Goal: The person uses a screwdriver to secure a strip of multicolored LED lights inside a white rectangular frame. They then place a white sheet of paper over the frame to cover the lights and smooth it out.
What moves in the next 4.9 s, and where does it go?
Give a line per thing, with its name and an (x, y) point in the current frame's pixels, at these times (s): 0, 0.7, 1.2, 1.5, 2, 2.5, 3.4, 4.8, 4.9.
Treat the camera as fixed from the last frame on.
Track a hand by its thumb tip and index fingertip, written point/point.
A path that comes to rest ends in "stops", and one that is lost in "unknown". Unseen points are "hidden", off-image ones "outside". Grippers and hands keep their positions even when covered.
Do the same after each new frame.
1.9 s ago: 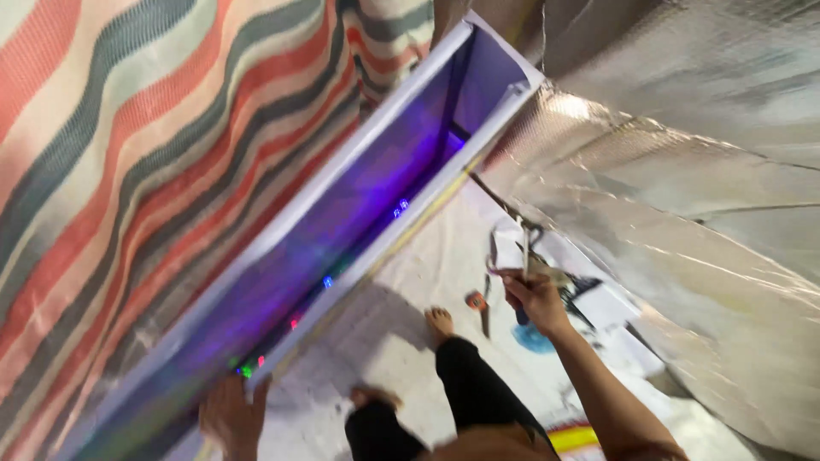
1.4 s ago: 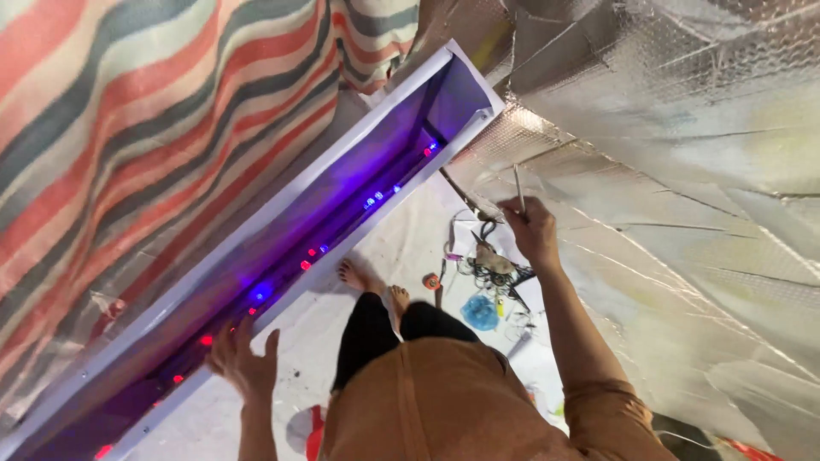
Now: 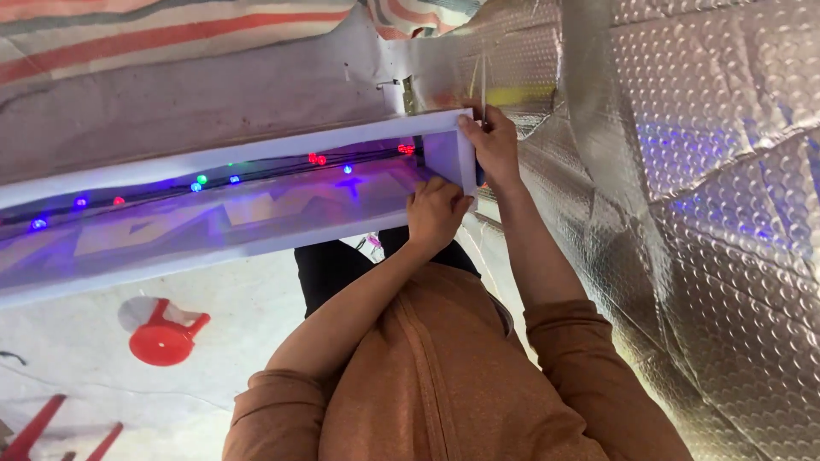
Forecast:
screwdriver with blue and orange handle: (484, 125) (496, 204) (484, 194) (487, 189) (481, 199) (474, 202) (462, 206) (493, 107) (490, 102)
white rectangular light box frame with LEDs: (237, 199) (249, 202) (246, 198) (249, 198) (243, 201) (252, 199) (254, 197) (261, 193) (260, 195)
left hand: (470, 202)/(459, 201) (462, 202)/(453, 200) (440, 219)/(452, 212) (439, 214)/(459, 210) (431, 214)/(454, 213) (433, 215)/(450, 213) (439, 212)/(449, 201) stops
right hand: (463, 114)/(469, 105) (469, 202)/(479, 202) (458, 204)/(475, 203) (459, 200)/(476, 201) (464, 202)/(467, 194) (460, 209)/(460, 198) (454, 207)/(457, 197) (463, 112)/(465, 103) (457, 108)/(464, 106)

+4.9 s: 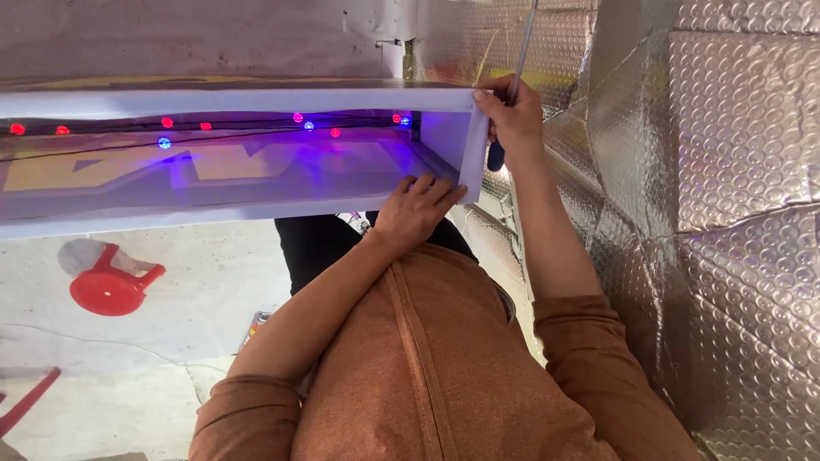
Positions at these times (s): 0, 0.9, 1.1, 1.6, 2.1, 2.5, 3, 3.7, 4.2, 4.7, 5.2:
screwdriver with blue and orange handle: (511, 92) (493, 207) (483, 203) (482, 195) (479, 195) (479, 197) (487, 198) (486, 206) (486, 211) stops
left hand: (440, 204)/(462, 188) (439, 202)/(455, 190) (437, 202)/(455, 191) (433, 200)/(454, 186) (430, 201)/(447, 191) (432, 204)/(447, 186) (437, 199)/(450, 191) (450, 189)/(454, 173) (464, 191)/(466, 163) (464, 194)/(465, 166) (452, 183)/(450, 165)
right hand: (475, 93)/(482, 92) (465, 205)/(471, 191) (457, 206)/(465, 190) (457, 204)/(463, 184) (458, 199)/(462, 184) (457, 198)/(459, 183) (457, 203)/(468, 183) (459, 201)/(469, 194) (462, 201)/(472, 197) (462, 201)/(474, 197) (458, 202)/(466, 195)

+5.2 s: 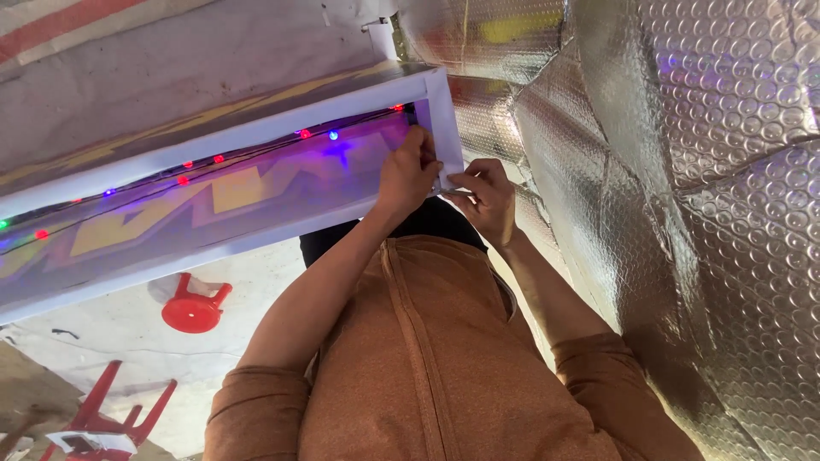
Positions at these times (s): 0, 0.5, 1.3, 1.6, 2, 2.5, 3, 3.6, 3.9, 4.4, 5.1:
screwdriver with blue and orange handle: (471, 195) (459, 187) (472, 155) (480, 165) (480, 174) (484, 168) (481, 160) (279, 258) (203, 267) (210, 235) (169, 154)
white rectangular light box frame with LEDs: (228, 190) (227, 189) (228, 190) (225, 190) (222, 188) (205, 194) (177, 205) (115, 226) (95, 228) (95, 229) (71, 236)
left hand: (439, 167)/(432, 149) (426, 185)/(439, 176) (438, 199)/(435, 203) (442, 208)/(439, 209) (425, 189)/(433, 176) (432, 190)/(448, 172) (400, 204)/(407, 190) (159, 274)/(141, 265) (162, 271)/(153, 259) (149, 274)/(145, 262) (94, 191)/(72, 161)
right hand: (445, 187)/(452, 178) (447, 184)/(448, 176) (449, 183)/(465, 156) (450, 180)/(467, 153) (447, 183)/(463, 165) (451, 183)/(470, 158) (456, 180)/(464, 153) (265, 249)/(260, 243) (177, 275)/(173, 261) (181, 252)/(205, 247) (116, 161)/(121, 150)

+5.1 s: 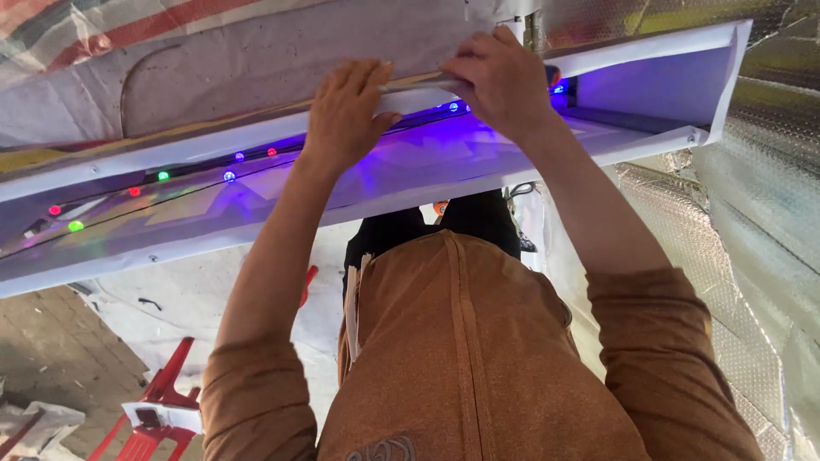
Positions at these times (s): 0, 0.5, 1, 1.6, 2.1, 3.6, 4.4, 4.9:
screwdriver with blue and orange handle: (493, 79) (446, 86) (441, 94) (455, 87) (505, 66) (592, 68) (717, 37) (666, 56)
white rectangular light box frame with LEDs: (365, 156) (371, 153) (371, 154) (369, 153) (374, 152) (395, 147) (421, 152) (426, 156)
left hand: (394, 115)/(389, 84) (410, 101)/(398, 94) (414, 96)/(397, 94) (421, 108)/(407, 95) (445, 106)/(442, 70) (509, 92)/(493, 85) (549, 87)/(546, 68) (610, 77)/(600, 60)
right hand: (440, 84)/(443, 75) (423, 104)/(427, 87) (426, 102)/(436, 84) (439, 106)/(444, 88) (484, 82)/(479, 65) (558, 80)/(563, 54) (694, 33)/(688, 16) (635, 66)/(645, 44)

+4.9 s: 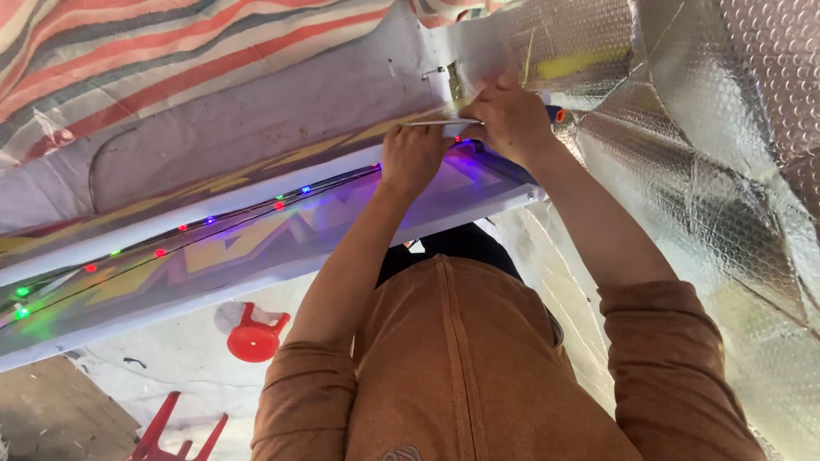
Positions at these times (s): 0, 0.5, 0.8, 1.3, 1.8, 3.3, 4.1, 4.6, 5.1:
screwdriver with blue and orange handle: (487, 120) (588, 104) (569, 155) (570, 191) (558, 195) (561, 204) (392, 234) (373, 242) (429, 239)
left hand: (453, 139)/(439, 126) (456, 159)/(460, 142) (530, 175)/(525, 165) (532, 169)/(523, 170) (535, 182)/(528, 180) (309, 270)/(301, 252) (286, 264)/(282, 265) (286, 263)/(284, 264) (266, 263)/(260, 254)
right hand: (463, 131)/(466, 112) (565, 107)/(573, 101) (546, 142)/(546, 137) (542, 193)/(550, 195) (534, 192)/(543, 203) (544, 192)/(543, 201) (372, 244)/(380, 237) (357, 262)/(361, 241) (405, 237)/(408, 226)

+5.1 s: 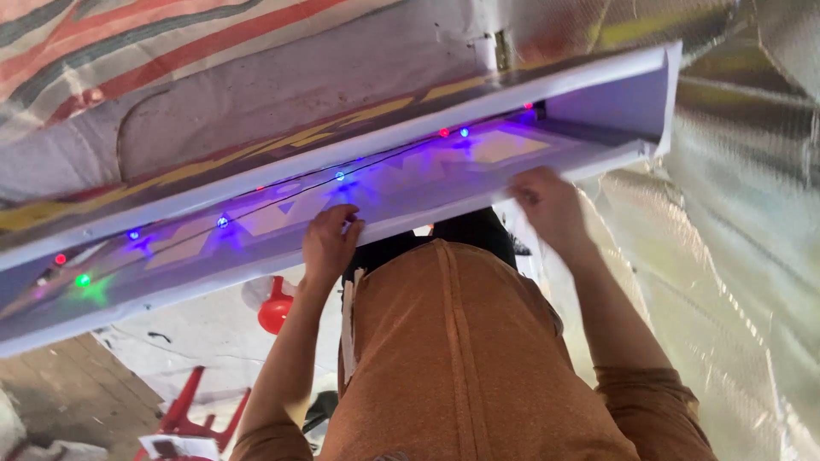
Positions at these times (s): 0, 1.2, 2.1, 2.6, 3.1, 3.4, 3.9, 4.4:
screwdriver with blue and orange handle: (538, 195) (485, 250) (489, 222) (562, 321) (660, 370) (685, 439) (690, 442) (735, 328)
long white sheet: hidden (532, 212) (532, 212) (576, 301) (647, 358) (664, 414) (630, 375) (558, 311)
white rectangular light box frame with LEDs: (340, 192) (331, 98) (343, 107) (351, 112) (318, 143) stops
left hand: (361, 221)/(356, 211) (271, 213)/(266, 213) unknown
right hand: (511, 193)/(514, 183) (483, 250)/(480, 245) (488, 219)/(494, 217) (566, 309)/(560, 303) (645, 368)/(651, 349) (663, 427)/(654, 426) (708, 427)/(719, 422) (717, 303)/(722, 300)

